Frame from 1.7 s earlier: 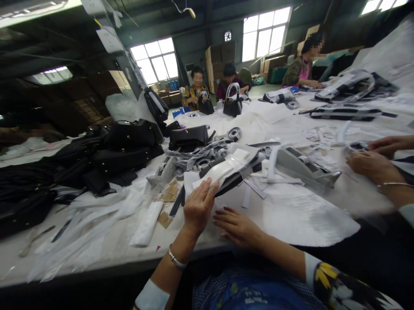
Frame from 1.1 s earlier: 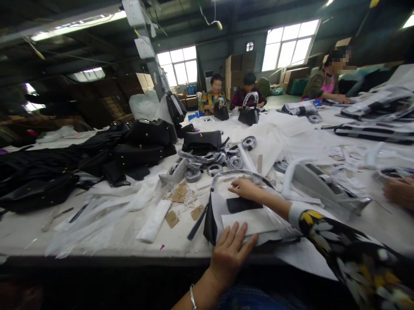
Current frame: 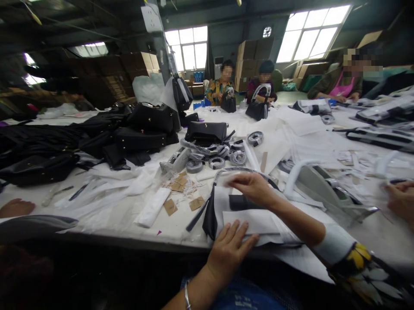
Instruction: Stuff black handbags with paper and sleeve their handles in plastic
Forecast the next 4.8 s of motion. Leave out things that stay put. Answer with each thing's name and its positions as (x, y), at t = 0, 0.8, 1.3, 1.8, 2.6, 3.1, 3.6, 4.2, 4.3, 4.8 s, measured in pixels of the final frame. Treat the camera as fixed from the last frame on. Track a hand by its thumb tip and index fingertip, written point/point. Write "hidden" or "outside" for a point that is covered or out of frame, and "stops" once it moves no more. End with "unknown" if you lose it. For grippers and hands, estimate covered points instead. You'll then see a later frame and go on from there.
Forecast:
black handbag wrapped in white foam: (246, 214) (250, 212) (252, 214) (254, 215) (248, 215) (247, 214) (246, 214) (251, 214) stops
strip of clear tape: (223, 183) (234, 219) (234, 226) (236, 233) (234, 237) (233, 235) (233, 236) (235, 247) (234, 248) (237, 254)
left hand: (245, 243)/(257, 236) (241, 241)/(246, 234) (240, 244)/(244, 234) (229, 243)/(236, 236) (230, 243)/(241, 235) (229, 243)/(241, 234) (230, 242)/(240, 233) (229, 241)/(240, 232) stops
right hand: (227, 184)/(224, 184) (245, 230)/(236, 229) (247, 245)/(238, 242) (249, 250)/(238, 248) (226, 204)/(226, 203) (232, 195)/(229, 197) (227, 198)/(219, 195) (251, 270)/(237, 265) (243, 263)/(232, 261) (250, 285)/(237, 282)

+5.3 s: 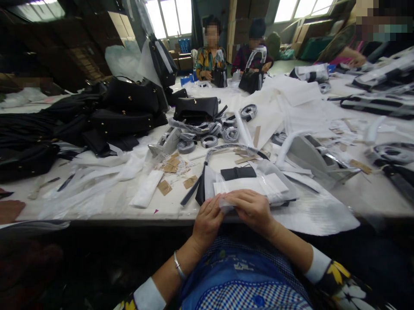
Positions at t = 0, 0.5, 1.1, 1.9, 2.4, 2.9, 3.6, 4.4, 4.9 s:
black handbag wrapped in white foam: (243, 184) (239, 182) (238, 181) (234, 185) (241, 184) (242, 184) (239, 184) (237, 189) (235, 188)
strip of clear tape: (225, 201) (224, 196) (222, 192) (224, 190) (224, 190) (224, 190) (224, 190) hidden hidden
strip of clear tape: hidden hidden hidden hidden hidden (363, 164) (359, 184) (221, 189) (218, 190)
right hand: (236, 203)/(224, 201) (224, 191)/(225, 192) (223, 188)/(222, 190) (239, 176)/(239, 174) (334, 146)/(336, 145) (382, 152)/(372, 164) (373, 192)/(364, 189) (224, 190)/(225, 191) (221, 188)/(222, 184)

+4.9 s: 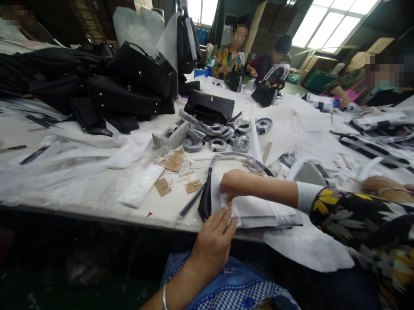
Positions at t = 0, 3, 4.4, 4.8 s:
black handbag wrapped in white foam: (246, 205) (281, 186) (273, 201) (270, 199)
coiled strap in plastic wrap: hidden (249, 146) (286, 140) (281, 142)
left hand: (226, 234)/(238, 219) (258, 143)/(253, 141) (300, 121)/(281, 124) (296, 125)/(272, 135)
right hand: (228, 201)/(231, 196) (230, 179)/(228, 163) unknown

